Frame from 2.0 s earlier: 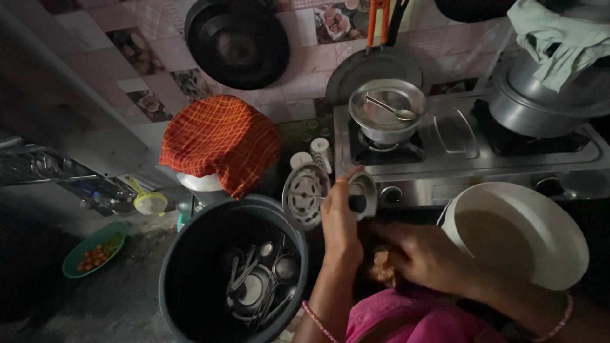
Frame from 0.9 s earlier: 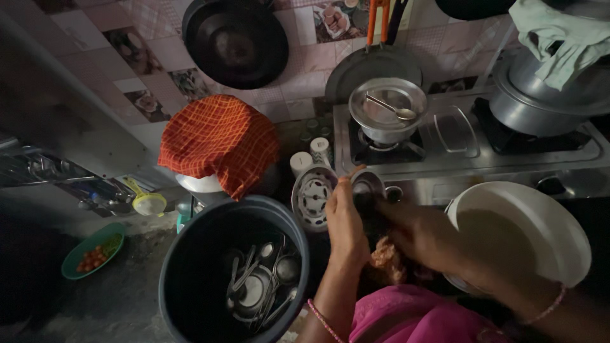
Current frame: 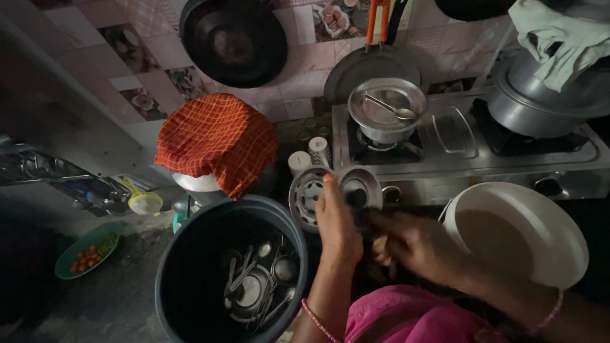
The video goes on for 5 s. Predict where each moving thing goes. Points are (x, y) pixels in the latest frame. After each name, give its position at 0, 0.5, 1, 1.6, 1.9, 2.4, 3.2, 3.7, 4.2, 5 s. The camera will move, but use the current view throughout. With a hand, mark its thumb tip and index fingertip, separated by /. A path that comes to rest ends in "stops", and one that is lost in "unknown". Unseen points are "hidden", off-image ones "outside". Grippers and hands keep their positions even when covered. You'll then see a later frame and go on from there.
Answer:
round perforated steel spoon stand: (351, 195) (357, 205) (324, 205) (338, 201) (360, 201) (343, 205) (361, 211) (380, 248) (379, 241) (368, 213)
brown patterned cloth: (381, 250) (399, 252) (375, 269) (405, 256) (385, 265) (388, 259) (407, 252) (429, 255) (422, 260) (403, 254)
left hand: (325, 175)/(347, 183) (334, 185)/(357, 190) (338, 192)/(357, 179) (353, 186)/(377, 187) (336, 191)/(353, 189) (354, 189)/(372, 195) (332, 186)/(356, 188) (370, 196)/(377, 220) (372, 196)/(375, 213) (353, 182)/(369, 186)
right hand: (388, 234)/(373, 206) (397, 216)/(380, 196) (378, 248)/(362, 219) (405, 222)/(386, 194) (392, 252)/(371, 229) (400, 229)/(383, 198) (417, 225)/(399, 210) (408, 226)/(381, 221) (416, 223)/(382, 215) (411, 231)/(397, 219)

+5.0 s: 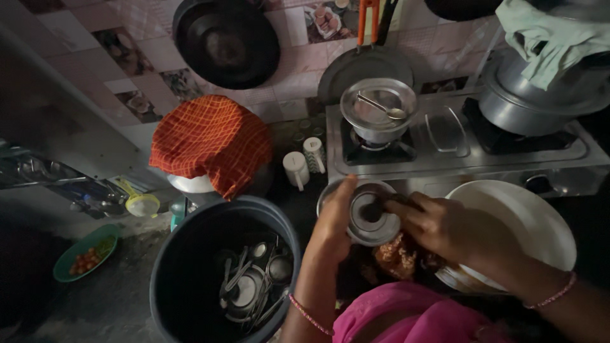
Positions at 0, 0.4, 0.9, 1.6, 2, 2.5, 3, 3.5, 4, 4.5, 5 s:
round perforated steel spoon stand: (364, 212) (364, 201) (366, 196) (368, 188) (370, 199) (357, 201) (355, 199) (366, 222) (354, 215) (351, 206) (378, 249)
brown patterned cloth: (398, 253) (385, 254) (377, 258) (380, 258) (410, 253) (393, 259) (370, 265) (410, 260) (389, 263) (373, 262) (404, 244)
left hand: (348, 181)/(365, 185) (342, 183)/(358, 177) (351, 180)/(363, 169) (353, 180)/(360, 168) (356, 184)/(367, 175) (337, 191)/(347, 181) (337, 196)/(345, 187) (343, 207)/(349, 200) (333, 209)/(343, 202) (340, 210)/(345, 199) (349, 209)/(342, 190)
right hand: (406, 231)/(392, 219) (388, 248)/(378, 214) (380, 256)/(364, 212) (384, 256)/(373, 214) (416, 230)/(394, 185) (393, 239)/(376, 190) (372, 249)/(357, 209) (404, 220)/(371, 202) (396, 255)/(376, 217) (373, 264)/(352, 219) (394, 217)/(383, 210)

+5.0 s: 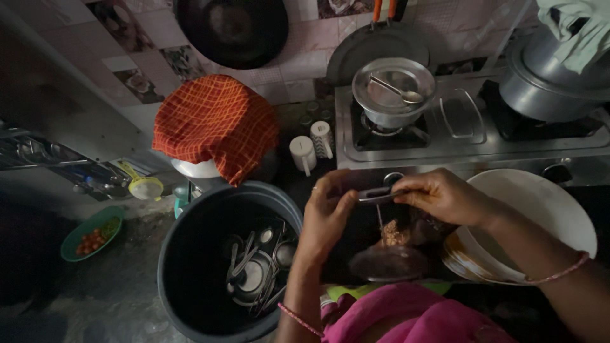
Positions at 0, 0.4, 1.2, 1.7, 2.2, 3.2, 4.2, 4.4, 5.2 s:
round perforated steel spoon stand: (383, 233) (382, 243) (416, 253) (422, 263) (412, 250) (407, 259) (395, 271) (389, 235) (405, 252)
brown patterned cloth: (410, 229) (417, 211) (395, 231) (399, 240) (391, 230) (406, 238) (404, 244) (406, 240) (413, 231)
left hand: (354, 193)/(347, 173) (367, 198)/(365, 196) (367, 189)/(379, 203) (371, 194)/(384, 205) (357, 189)/(362, 204) (390, 210)/(387, 204) (381, 208)/(382, 203) (347, 181)/(355, 180) (389, 202)/(390, 196)
right hand: (400, 202)/(389, 194) (427, 161)/(407, 156) (390, 193)/(377, 180) (382, 198)/(375, 188) (390, 186)/(385, 184) (389, 197)/(387, 190) (381, 205)/(386, 199) (381, 177)/(378, 179) (389, 194)/(393, 193)

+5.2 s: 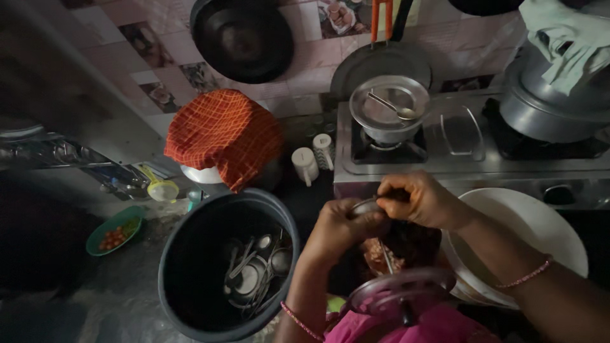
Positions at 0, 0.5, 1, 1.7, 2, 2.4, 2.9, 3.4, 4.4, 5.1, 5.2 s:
round perforated steel spoon stand: (393, 269) (374, 197) (342, 184) (178, 254) (195, 262) (208, 271) (247, 261) (246, 274) (221, 274) (229, 276) (218, 274)
brown patterned cloth: (402, 248) (406, 264) (367, 269) hidden hidden hidden hidden hidden (281, 308) hidden hidden
steel spoon: hidden hidden hidden hidden hidden hidden (249, 220) (259, 221) (197, 264) hidden hidden
left hand: (379, 218)/(381, 212) (345, 201)/(353, 188) (319, 206)/(326, 198) (171, 270)/(179, 252) (167, 276)/(182, 257) (190, 264)/(196, 255) (222, 266)/(219, 258) (182, 278)/(217, 267) (183, 265)/(197, 259) (194, 266)/(208, 256) (184, 266)/(197, 258)
right hand: (380, 210)/(384, 209) (417, 204)/(406, 189) (373, 252)/(358, 237) (276, 265)/(273, 261) (265, 257)/(262, 253) (253, 254)/(251, 242) (246, 224)/(243, 231) (256, 226)/(251, 235) (214, 254)/(208, 247) (185, 283)/(178, 259) (202, 244)/(196, 224)

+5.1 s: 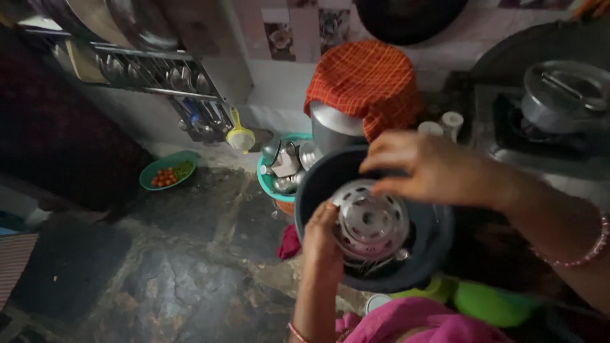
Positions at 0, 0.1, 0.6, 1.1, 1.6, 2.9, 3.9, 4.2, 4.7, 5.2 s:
round perforated steel spoon stand: (369, 221) (351, 218) (320, 215) (318, 223) (317, 223) (329, 221) (294, 221) (300, 217) (319, 202) (330, 205)
steel spoon: hidden hidden hidden hidden (376, 158) (336, 185) hidden hidden hidden hidden
steel spoon: hidden hidden hidden hidden hidden hidden hidden hidden (385, 158) (346, 192)
left hand: (331, 204)/(345, 198) (317, 204)/(328, 198) (282, 209)/(294, 196) (282, 219)/(293, 213) (280, 221)/(291, 212) (292, 216)/(302, 212) (254, 222)/(264, 214) (262, 215)/(273, 206) (283, 204)/(291, 192) (297, 205)/(304, 200)
right hand: (377, 206)/(361, 183) (389, 172)/(381, 152) (346, 242)/(336, 235) (343, 237)/(337, 232) (396, 137)/(393, 106) (354, 170)/(343, 154) (324, 255)/(313, 254) (340, 223)/(337, 221) (429, 143)/(418, 134) (376, 188)/(366, 177)

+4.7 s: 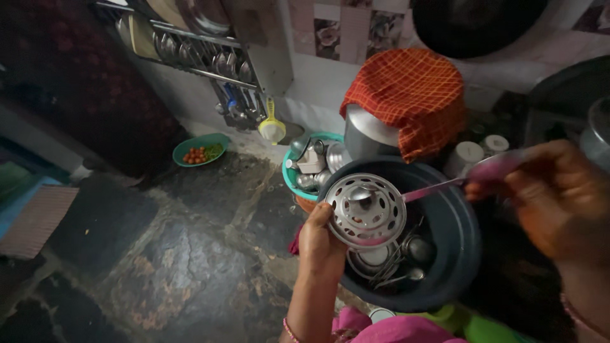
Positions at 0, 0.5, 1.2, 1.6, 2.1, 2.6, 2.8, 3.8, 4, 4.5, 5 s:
round perforated steel spoon stand: (364, 212) (376, 217) (370, 226) (364, 225) (360, 227) (357, 218) (363, 215) (392, 213) (404, 207) (559, 223) (607, 255)
brown patterned cloth: hidden hidden hidden hidden hidden hidden hidden hidden (550, 294) (550, 294) (551, 317)
steel spoon: (457, 181) (408, 210) hidden hidden hidden hidden hidden hidden hidden hidden hidden
steel spoon: (402, 277) (402, 277) hidden hidden hidden (440, 194) (423, 203) hidden hidden hidden hidden
left hand: (326, 206)/(337, 196) (341, 210)/(349, 207) (333, 224)/(342, 216) (326, 223)/(337, 211) (324, 221)/(335, 212) (319, 215)/(332, 200) (326, 210)/(337, 195) (355, 203)/(368, 195) (366, 199)/(378, 185) (502, 203)/(523, 198) (550, 232)/(574, 235)
right hand: (516, 174)/(505, 163) (443, 212)/(434, 198) (419, 274)/(414, 269) (407, 279)/(406, 278) (419, 273)/(419, 272) (466, 211)/(456, 197) (448, 216)/(437, 197) (515, 219)/(514, 203) (578, 236)/(582, 227) (528, 317)/(548, 293) (499, 312)/(505, 297)

